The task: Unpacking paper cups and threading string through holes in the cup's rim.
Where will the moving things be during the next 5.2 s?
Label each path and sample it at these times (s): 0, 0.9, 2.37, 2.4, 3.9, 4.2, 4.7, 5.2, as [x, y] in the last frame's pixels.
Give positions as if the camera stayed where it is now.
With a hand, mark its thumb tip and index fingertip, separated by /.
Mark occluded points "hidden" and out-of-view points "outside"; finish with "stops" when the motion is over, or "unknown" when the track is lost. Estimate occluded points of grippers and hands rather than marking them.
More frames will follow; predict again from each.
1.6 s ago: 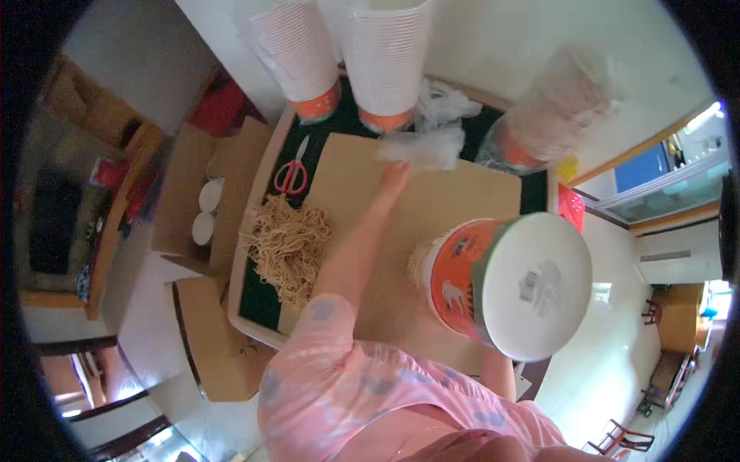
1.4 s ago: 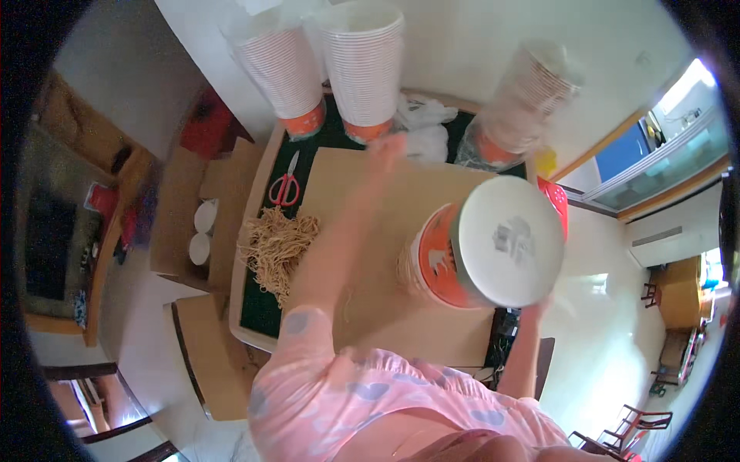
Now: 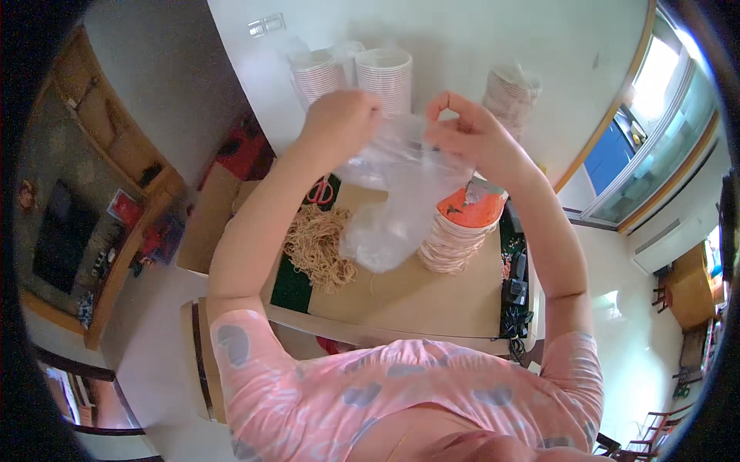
clear plastic bag: [399, 191] [379, 134] [472, 177] [472, 176] [472, 165] [453, 195] [479, 193] [473, 204]
left hand: [374, 117]/[371, 100] [316, 103]/[327, 100] [428, 224]/[432, 216] [427, 221]/[432, 213] [427, 178]/[426, 182] [416, 206]/[415, 209] [417, 197]/[420, 198] [415, 241]/[415, 235]
right hand: [433, 131]/[429, 127] [454, 124]/[446, 114] [504, 237]/[499, 229] [504, 233]/[500, 226] [514, 171]/[502, 168] [485, 225]/[487, 214] [507, 214]/[501, 203] [477, 255]/[473, 252]

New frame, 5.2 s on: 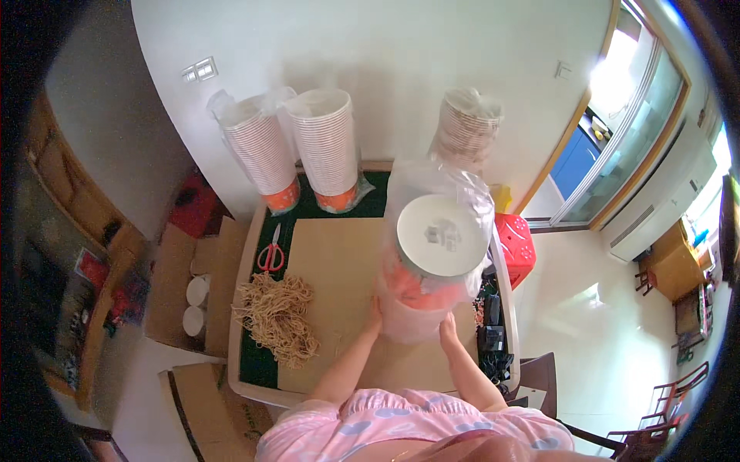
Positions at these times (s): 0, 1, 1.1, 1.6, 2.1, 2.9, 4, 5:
stack of paper cups with string handles: [428, 271] [423, 282] [423, 282] [426, 286] [425, 287] [432, 279] [388, 253] [387, 263]
clear plastic bag: [430, 252] [423, 249] [423, 249] [428, 260] [428, 267] [436, 259] [388, 262] [391, 294]
left hand: [373, 299]/[372, 290] [354, 277]/[354, 264] [368, 264]/[365, 254] [379, 292]/[368, 281] [375, 286]/[375, 276] [383, 299]/[379, 289] [359, 294]/[378, 297] [364, 396]/[365, 394]
right hand: [442, 306]/[436, 302] [481, 274]/[476, 265] [482, 276]/[476, 265] [440, 307]/[441, 297] [455, 307]/[454, 298] [443, 300]/[434, 296] [428, 290]/[422, 287] [429, 401]/[428, 399]

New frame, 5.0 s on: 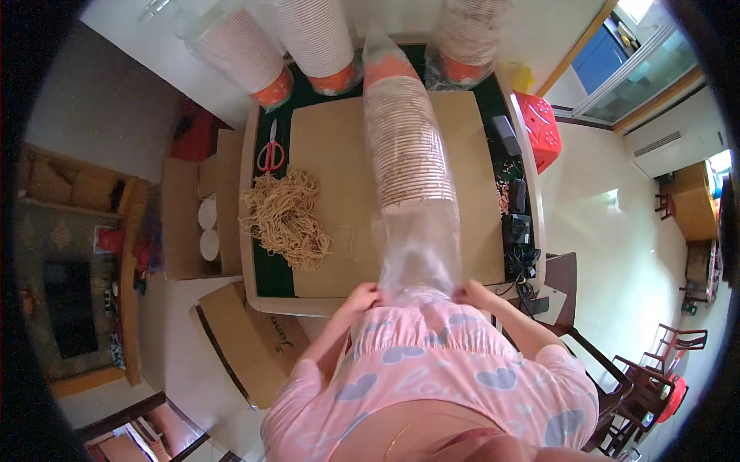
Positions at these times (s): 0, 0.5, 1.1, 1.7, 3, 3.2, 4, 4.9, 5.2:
stack of paper cups with string handles: [406, 139] [406, 139] [429, 117] [434, 57] [418, 268] stops
clear plastic bag: [410, 173] [408, 166] [439, 162] [433, 18] [435, 188] [439, 161] [440, 141] [475, 153] [472, 184]
left hand: [386, 291]/[387, 288] [415, 235]/[422, 234] [427, 217]/[430, 211] [280, 203]/[284, 181] [480, 31]/[489, 71] [519, 58]/[509, 68] [452, 13]/[469, 39] [508, 80]/[501, 72] [476, 77]/[471, 99]
right hand: [454, 296]/[454, 294] [414, 261]/[410, 256] [418, 170]/[398, 143] unknown

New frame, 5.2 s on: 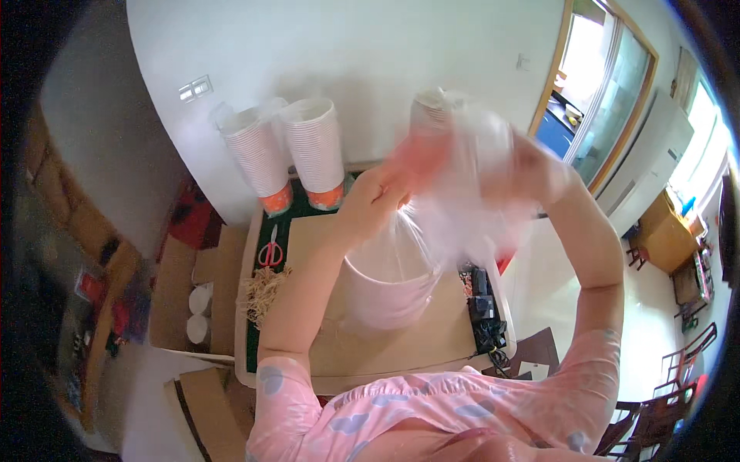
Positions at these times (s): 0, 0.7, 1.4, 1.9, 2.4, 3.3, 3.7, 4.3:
stack of paper cups with string handles: [391, 277] [391, 277] [391, 277] [391, 277] [391, 277] [375, 261] [383, 254] [379, 148]
clear plastic bag: [416, 231] [400, 286] [386, 246] [387, 258] [387, 259] [383, 235] [397, 236] [388, 133]
left hand: [413, 178]/[413, 190] [433, 205]/[443, 184] [341, 174]/[368, 169] [389, 214]/[389, 206] [387, 215]/[386, 211] [380, 138]/[374, 132] [293, 207]/[284, 195] [367, 307]/[359, 296]
right hand: [466, 204]/[434, 180] [534, 120]/[504, 89] [433, 201]/[427, 192] [414, 218]/[407, 205] [408, 216]/[389, 200] [379, 217]/[374, 185] [396, 182]/[385, 172] [391, 69]/[386, 68]

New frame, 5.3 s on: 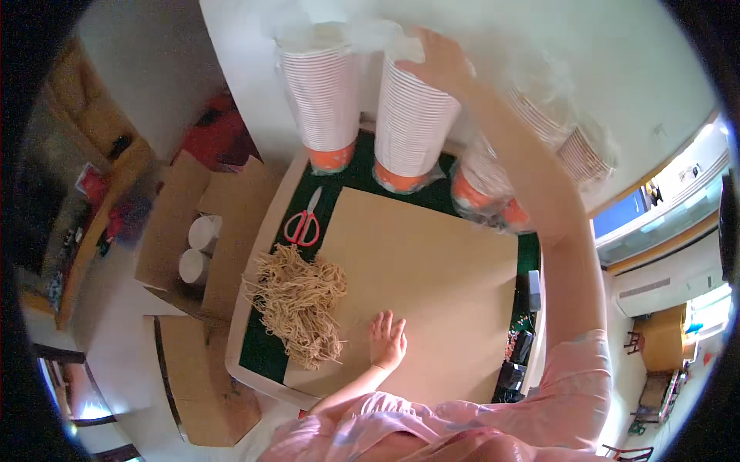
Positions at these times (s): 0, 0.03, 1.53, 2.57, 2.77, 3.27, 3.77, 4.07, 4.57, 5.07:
stack of paper cups without strings: [414, 118] [411, 118] [476, 378] [476, 378] [476, 378] [476, 378] [476, 378] [476, 378] [481, 359] [456, 325]
clear plastic bag: [414, 110] [410, 110] outside outside [495, 407] [442, 321] [488, 343] [442, 356] [431, 335] [407, 301]
left hand: [403, 336]/[402, 320] [404, 337]/[403, 320] [507, 438]/[555, 421] outside [322, 347]/[359, 320] [421, 351]/[421, 323] [378, 355]/[390, 313] [387, 356]/[393, 338] [387, 366]/[391, 362] [394, 366]/[390, 355]
right hand: [404, 57]/[413, 29] [400, 54]/[411, 29] [534, 416]/[520, 419] outside/[524, 454] [598, 406]/[590, 363] [468, 354]/[464, 339] [567, 365]/[569, 338] [509, 378]/[508, 357] [467, 450]/[470, 450] [477, 458]/[485, 456]

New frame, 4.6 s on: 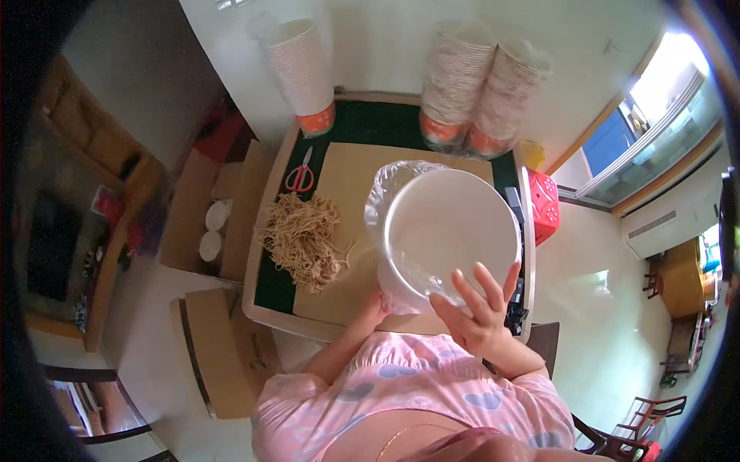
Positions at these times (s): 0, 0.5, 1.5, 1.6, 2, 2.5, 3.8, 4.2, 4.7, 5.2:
stack of paper cups without strings: [446, 240] [439, 240] [332, 162] [324, 155] [343, 150] [350, 146] stops
clear plastic bag: [405, 237] [393, 231] [307, 163] [300, 153] [314, 110] [367, 70] [426, 232] [439, 158] [437, 155] [439, 169]
left hand: [385, 294]/[389, 290] [392, 293]/[387, 284] [277, 98]/[259, 107] [291, 88]/[269, 99] [364, 89]/[350, 91] outside [399, 254]/[393, 244] unknown
right hand: [437, 311]/[430, 298] [440, 306]/[438, 292] [420, 190]/[413, 183] [395, 191]/[388, 184] [375, 216]/[374, 211] [393, 187]/[413, 156] [443, 236]/[441, 216] [454, 157]/[457, 145] [454, 157]/[461, 145] [456, 135]/[463, 132]

